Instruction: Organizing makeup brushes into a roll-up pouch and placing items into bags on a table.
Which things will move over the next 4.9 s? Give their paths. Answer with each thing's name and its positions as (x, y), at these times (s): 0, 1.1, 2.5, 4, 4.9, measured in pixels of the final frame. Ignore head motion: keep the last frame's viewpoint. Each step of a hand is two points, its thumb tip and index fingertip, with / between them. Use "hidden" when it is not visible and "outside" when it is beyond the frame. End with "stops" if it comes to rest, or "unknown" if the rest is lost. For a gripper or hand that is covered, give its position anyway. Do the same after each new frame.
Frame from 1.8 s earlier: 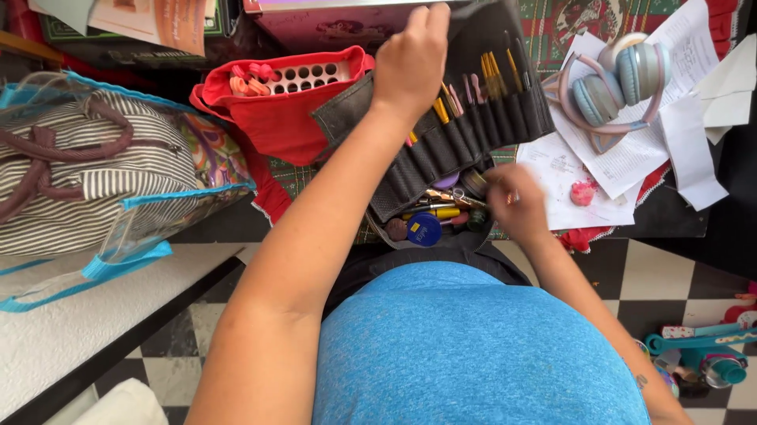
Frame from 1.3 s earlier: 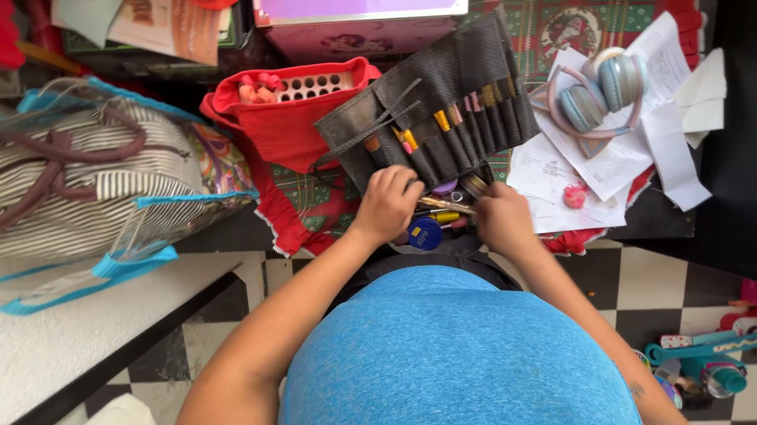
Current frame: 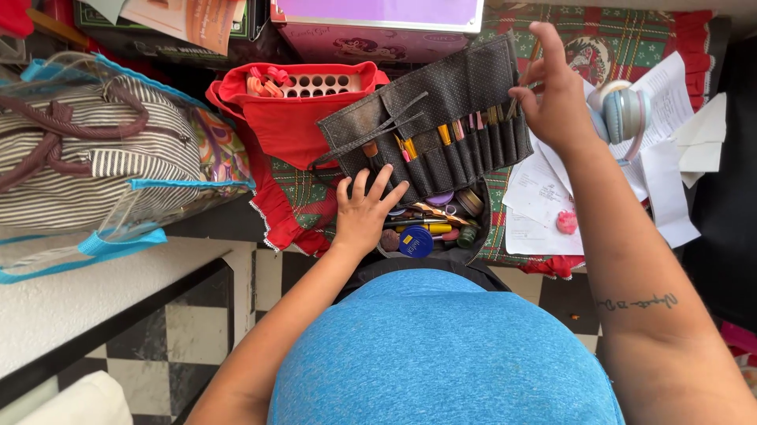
black roll-up brush pouch: (428, 128) (423, 132) (451, 146) (443, 157) (422, 132)
thin yellow makeup brush: (519, 92) (510, 105) hidden hidden hidden
flat-top brush with wooden handle: (374, 158) (374, 158) hidden (379, 161) (362, 140)
left hand: (378, 206)/(404, 183) (377, 206)/(404, 184) (489, 66)/(476, 64) (362, 193)/(354, 188) (342, 168)/(328, 156)
right hand: (515, 91)/(539, 30) (510, 96)/(515, 83) (512, 144)/(517, 133) (525, 201)/(521, 180) (494, 177)/(520, 155)

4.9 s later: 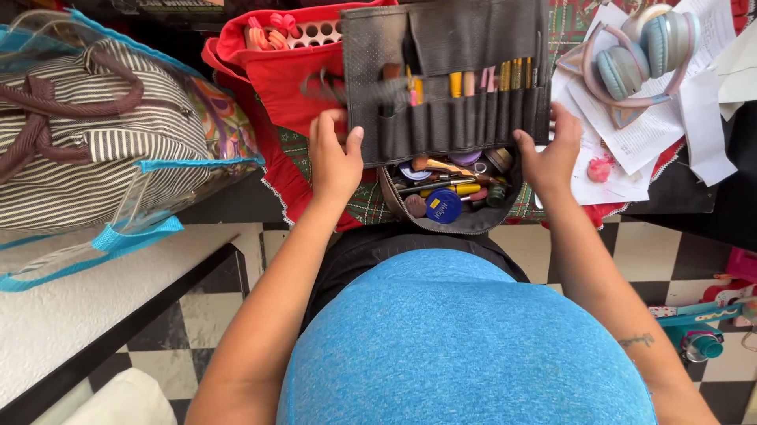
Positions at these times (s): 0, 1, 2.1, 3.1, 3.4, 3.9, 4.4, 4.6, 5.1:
black roll-up brush pouch: (447, 83) (439, 80) (440, 101) (453, 95) (449, 103) (456, 107) (447, 112) stops
large powder brush with black handle: hidden (441, 154) (506, 52) (440, 81) (438, 88) (437, 103) (436, 117) (436, 118) hidden
flat-top brush with wooden handle: (390, 91) (387, 106) (387, 106) (387, 106) (387, 106) (390, 120) (391, 127) stops
left hand: (354, 131)/(339, 118) (369, 146)/(372, 161) (447, 58)/(443, 57) outside (464, 48)/(448, 37) (425, 128)/(436, 100) (362, 147)/(337, 121) (375, 150)/(349, 130) (384, 159)/(348, 146)
right hand: (522, 132)/(552, 104) (480, 182)/(480, 172) (500, 54)/(510, 35) (429, 102)/(451, 90) (436, 111)/(456, 95) (482, 117)/(464, 72) (548, 132)/(549, 122) (537, 138)/(551, 123) (408, 164)/(407, 147)

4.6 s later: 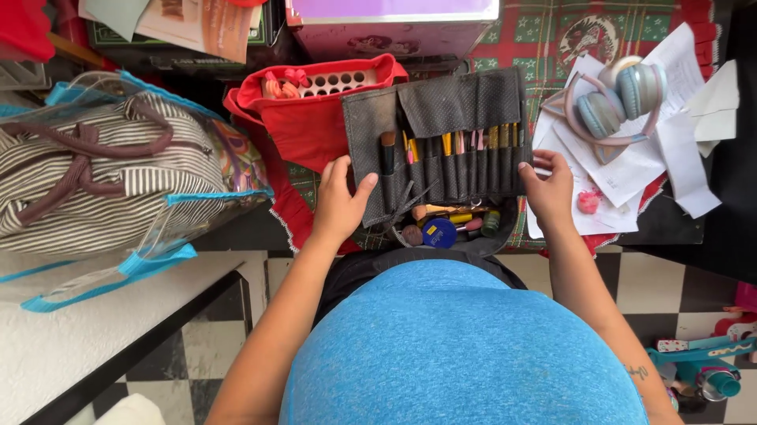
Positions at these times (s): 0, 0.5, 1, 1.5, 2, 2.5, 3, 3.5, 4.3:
black roll-up brush pouch: (438, 142) (437, 141) (431, 141) (432, 150) (433, 146) (430, 152) (446, 152) (448, 153) (452, 163)
large powder brush with black handle: (429, 146) hidden hidden hidden hidden (426, 138) (432, 127) (439, 114) (386, 147)
flat-top brush with wooden handle: (388, 156) (387, 158) (377, 157) (380, 131) (384, 144) (487, 121) (436, 129) (454, 128) (405, 151)
left hand: (374, 174)/(352, 157) (383, 183)/(351, 171) (387, 191)/(370, 180) (389, 197)/(370, 176) (384, 192)/(369, 177) (368, 176)/(340, 158) (419, 102)/(422, 97) (445, 41)/(439, 50) (381, 170)/(365, 172)
right hand: (522, 164)/(534, 151) (404, 186)/(403, 172) (374, 168)/(387, 162) (376, 121)/(388, 115) (382, 148)/(390, 138) (458, 130)/(460, 141) (426, 132)/(446, 130) (439, 126)/(449, 123) (386, 161)/(399, 161)

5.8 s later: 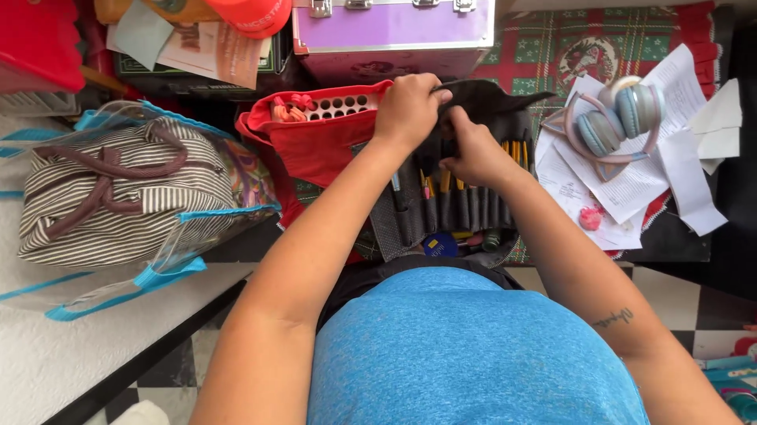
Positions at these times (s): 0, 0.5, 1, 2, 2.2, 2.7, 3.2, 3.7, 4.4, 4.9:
black roll-up brush pouch: (452, 177) (454, 175) (462, 168) (433, 164) (419, 154) (444, 149) (480, 114) (457, 201) (454, 232) (466, 210)
large powder brush with black handle: (396, 183) (396, 183) hidden hidden (370, 142) (452, 115) (448, 74) hidden hidden hidden
flat-top brush with wooden handle: (448, 139) (444, 161) hidden hidden hidden hidden hidden hidden hidden hidden
left hand: (451, 93)/(440, 95) (457, 91)/(446, 91) (474, 92)/(465, 88) (404, 155)/(404, 147) (343, 148)/(326, 129) (415, 158)/(424, 128) (417, 121)/(417, 123) (462, 151)/(459, 147) (460, 204)/(463, 210) (449, 200)/(472, 203)
right hand: (441, 165)/(447, 123) (437, 182)/(448, 148) (449, 168)/(461, 159) (504, 179)/(517, 163) (496, 169)/(506, 158) (507, 176)/(510, 157) (517, 146)/(522, 124) (521, 218)/(504, 191) (510, 241)/(500, 218) (485, 246)/(491, 194)

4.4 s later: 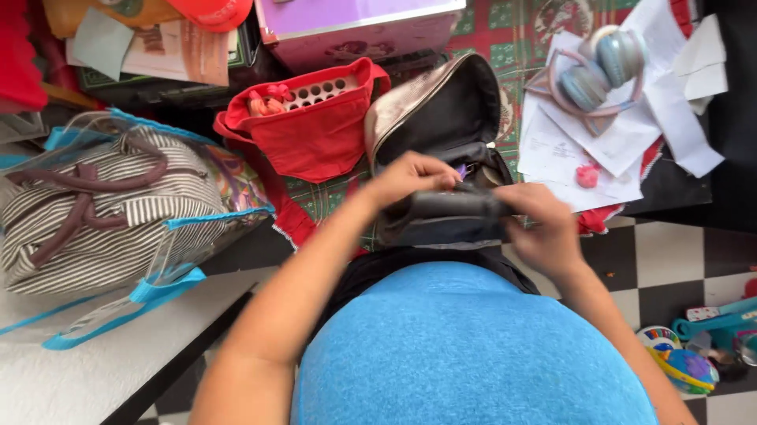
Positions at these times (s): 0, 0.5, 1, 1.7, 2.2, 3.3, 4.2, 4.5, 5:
black roll-up brush pouch: (447, 215) (458, 191) (492, 162) hidden hidden hidden hidden hidden hidden
metallic gold makeup bag: (438, 159) (438, 159) (434, 164) (466, 181) (478, 177) (466, 204) (450, 209) stops
left hand: (451, 185)/(454, 191) (439, 182)/(464, 183) (390, 160)/(368, 152) (396, 179)/(404, 163) (414, 231)/(418, 225) (381, 173)/(389, 166) (397, 148)/(396, 147) (389, 168)/(384, 164) (377, 197)/(380, 199)
right hand: (505, 218)/(492, 195) (480, 225)/(482, 171) (498, 181)/(515, 163) (444, 223)/(433, 186) (436, 220)/(428, 193) (514, 163)/(500, 157) (417, 165)/(415, 161) (415, 163)/(416, 159) (397, 181)/(379, 155)

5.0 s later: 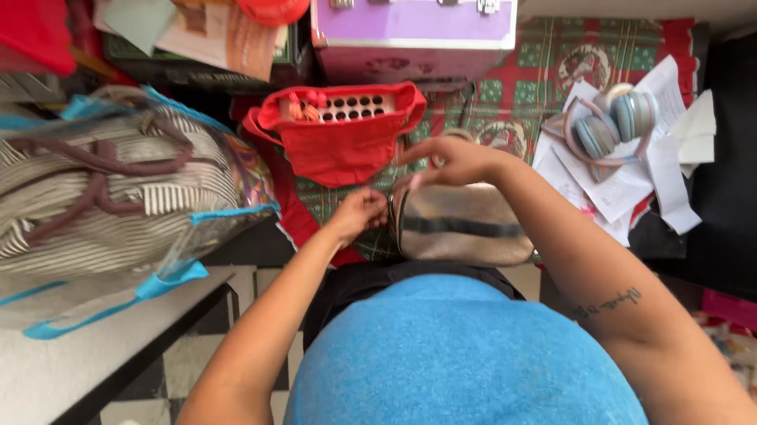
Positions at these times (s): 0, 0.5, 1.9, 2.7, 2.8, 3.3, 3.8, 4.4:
metallic gold makeup bag: (461, 224) (469, 193) (488, 210) (478, 197) (478, 193) (450, 200) (474, 180) (461, 176)
left hand: (384, 201)/(386, 203) (405, 150)/(406, 152) (431, 218)/(416, 213) (446, 244)/(443, 222) (469, 294)/(474, 255) (416, 249)/(419, 244) (452, 230)/(465, 214) (441, 220)/(453, 201)
right hand: (414, 188)/(399, 161) (440, 158)/(425, 143) (413, 248)/(411, 253) (477, 279)/(477, 273) (471, 276)/(468, 270) (546, 233)/(537, 229) (440, 250)/(444, 237) (437, 242)/(447, 241)

